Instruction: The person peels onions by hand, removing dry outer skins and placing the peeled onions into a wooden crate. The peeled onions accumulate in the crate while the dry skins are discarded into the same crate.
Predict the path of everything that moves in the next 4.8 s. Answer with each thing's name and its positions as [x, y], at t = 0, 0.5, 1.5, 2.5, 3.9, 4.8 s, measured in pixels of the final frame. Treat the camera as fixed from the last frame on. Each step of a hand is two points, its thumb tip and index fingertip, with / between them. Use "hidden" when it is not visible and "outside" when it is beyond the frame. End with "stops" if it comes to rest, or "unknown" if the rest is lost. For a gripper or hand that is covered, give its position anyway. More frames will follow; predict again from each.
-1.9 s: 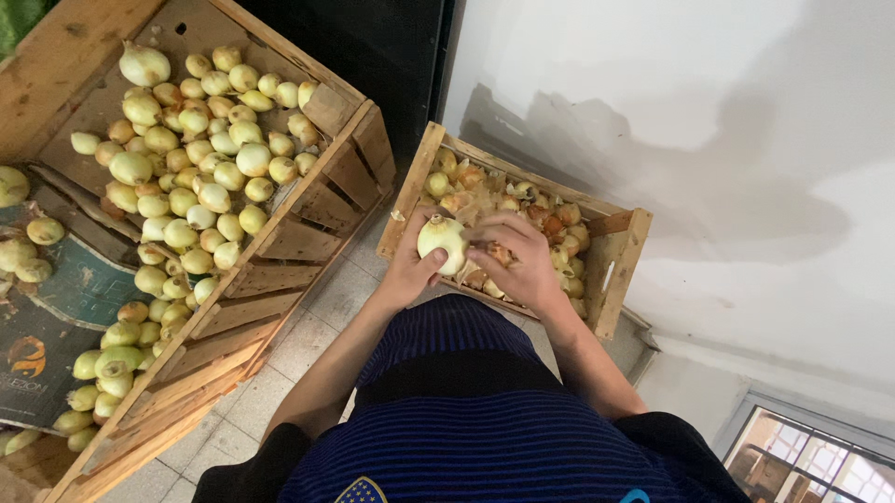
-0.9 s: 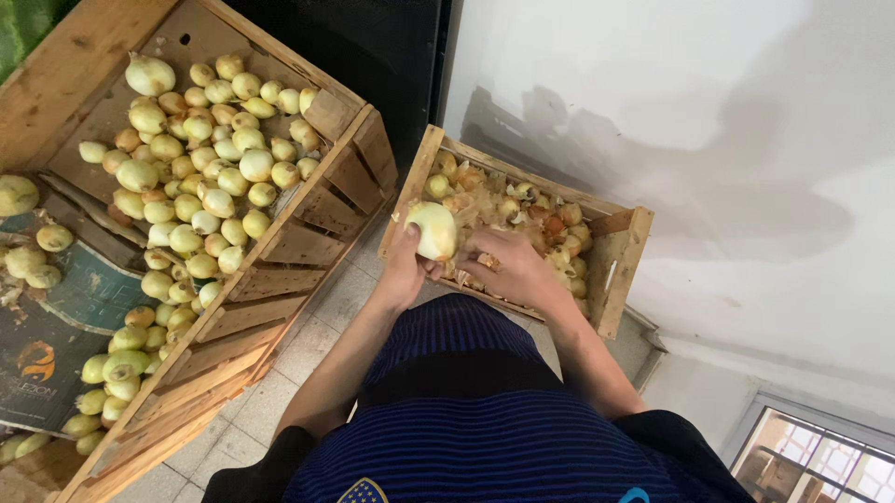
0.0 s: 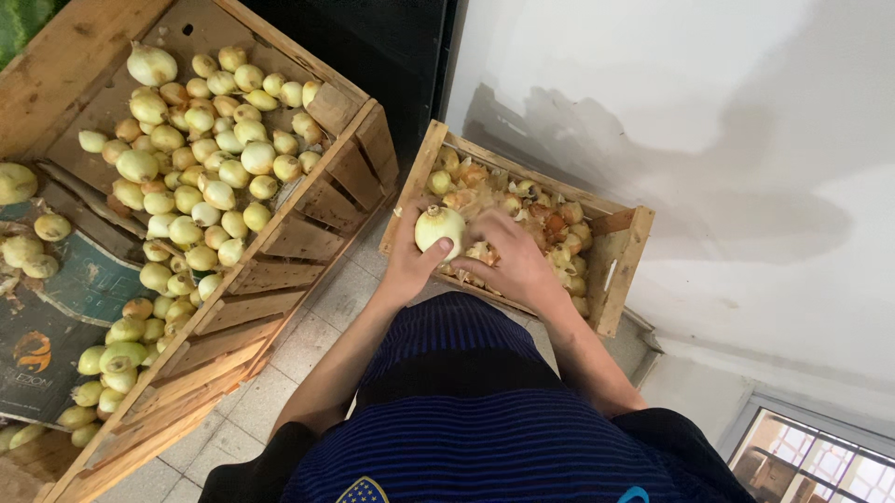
large pale onion: [441, 232] [442, 236] [442, 225] [406, 207] [439, 232] [438, 235]
left hand: [451, 237]/[440, 203] [451, 236]/[441, 207] [416, 209]/[442, 200] [376, 199]/[413, 189] [433, 213]/[440, 208] [432, 218]/[438, 212]
right hand: [452, 263]/[471, 244] [455, 267]/[474, 255] [447, 260]/[459, 233] [477, 253]/[478, 238] [450, 260]/[469, 228] [451, 263]/[471, 233]

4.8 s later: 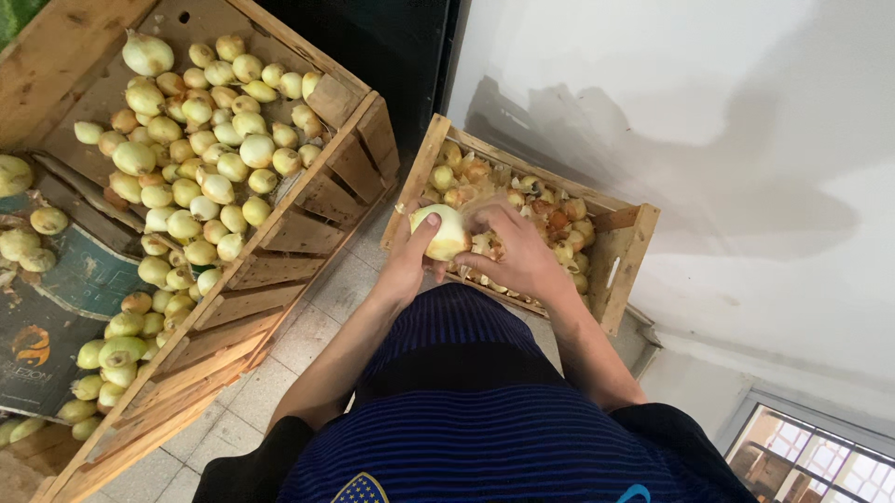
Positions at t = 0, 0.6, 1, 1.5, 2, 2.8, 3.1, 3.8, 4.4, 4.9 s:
left hand: [434, 214]/[441, 208] [429, 215]/[437, 212] [417, 212]/[442, 211] [439, 241]/[442, 192] [454, 247]/[441, 198] [425, 220]/[448, 218] [414, 212]/[440, 211] [414, 215]/[449, 223] [423, 220]/[464, 235] [423, 229]/[428, 212]
right hand: [453, 260]/[474, 230] [451, 257]/[472, 234] [473, 235]/[480, 226] [450, 256]/[470, 223] [454, 263]/[486, 228] [487, 231]/[486, 224] [453, 236]/[459, 228] [459, 239]/[460, 237] [467, 243]/[468, 241] [437, 246]/[435, 210]

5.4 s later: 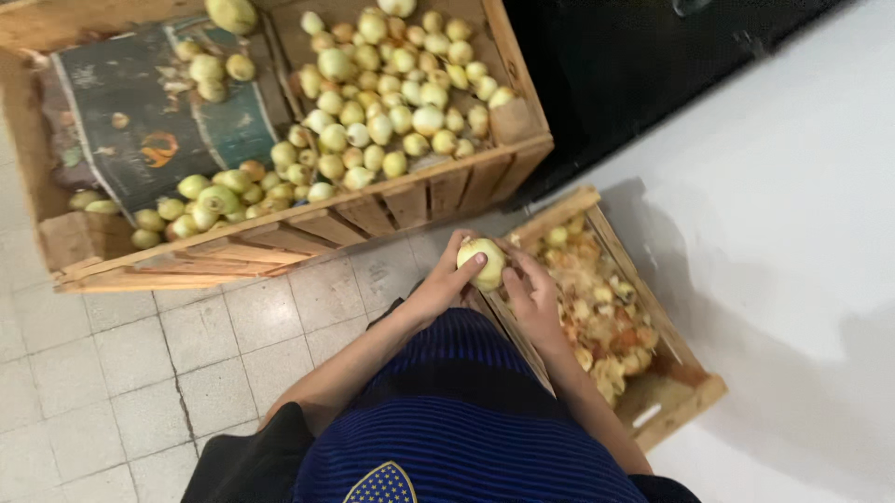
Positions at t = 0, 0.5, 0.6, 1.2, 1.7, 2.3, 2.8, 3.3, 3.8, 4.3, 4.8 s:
large pale onion: [481, 261] [438, 212] [444, 197] [462, 85] stops
small yellow-brown onion: hidden hidden hidden hidden hidden [567, 282] [604, 303] [585, 301] [568, 290] [563, 281] [568, 280]
left hand: [484, 253]/[483, 244] [462, 227]/[443, 199] [463, 209]/[453, 183] [475, 117]/[480, 104] [570, 274]/[586, 264] [549, 292]/[577, 273] [595, 324]/[618, 293] [593, 311]/[607, 291] [566, 305]/[572, 270] [558, 287]/[568, 251] [568, 293]/[573, 256]
right hand: [506, 263]/[497, 241] [456, 231]/[454, 206] [459, 235]/[470, 203] [524, 269]/[523, 264] [570, 341]/[572, 342] [591, 349]/[592, 339] [611, 308]/[618, 297] [589, 311]/[594, 283] [592, 283]/[573, 263] [560, 292]/[561, 264] [572, 295]/[583, 270]

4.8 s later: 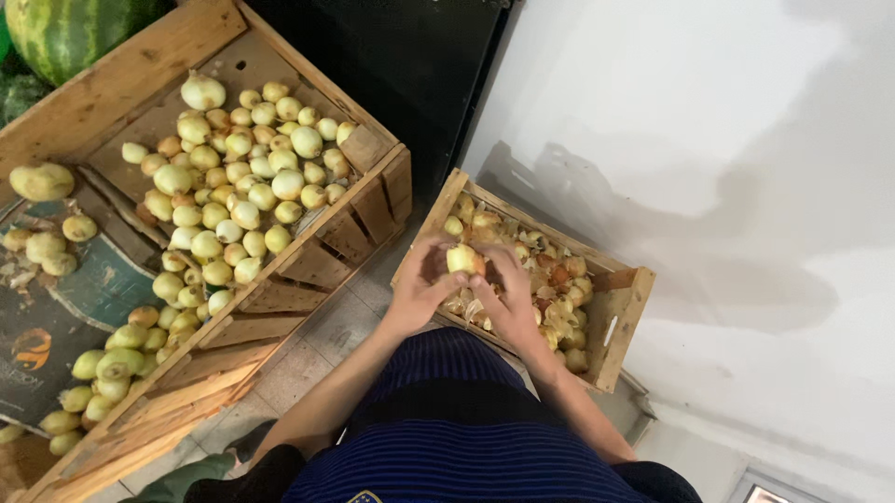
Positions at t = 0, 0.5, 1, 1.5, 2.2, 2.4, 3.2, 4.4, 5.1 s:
left hand: [468, 272]/[457, 239] [476, 276]/[461, 240] [478, 269]/[466, 239] [465, 272]/[460, 243] [455, 268]/[454, 247] [451, 260]/[456, 242] [467, 260]/[475, 233] [452, 251]/[457, 234] [451, 264]/[455, 242]
right hand: [474, 272]/[474, 246] [480, 281]/[485, 275] [491, 266]/[494, 263] [496, 260]/[491, 248] [494, 267]/[497, 271] [512, 249]/[507, 248] [464, 285]/[488, 253] [464, 278]/[474, 264] [466, 273]/[471, 256]

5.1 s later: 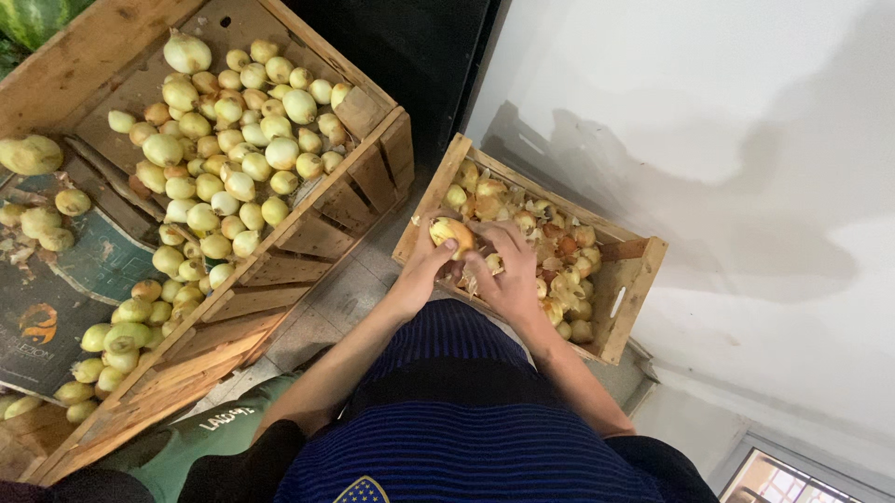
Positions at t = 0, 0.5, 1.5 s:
left hand: [454, 238]/[459, 214] [468, 250]/[457, 219] [445, 258]/[456, 230]
right hand: [470, 247]/[475, 229] [466, 250]/[476, 252] [451, 272]/[480, 256]

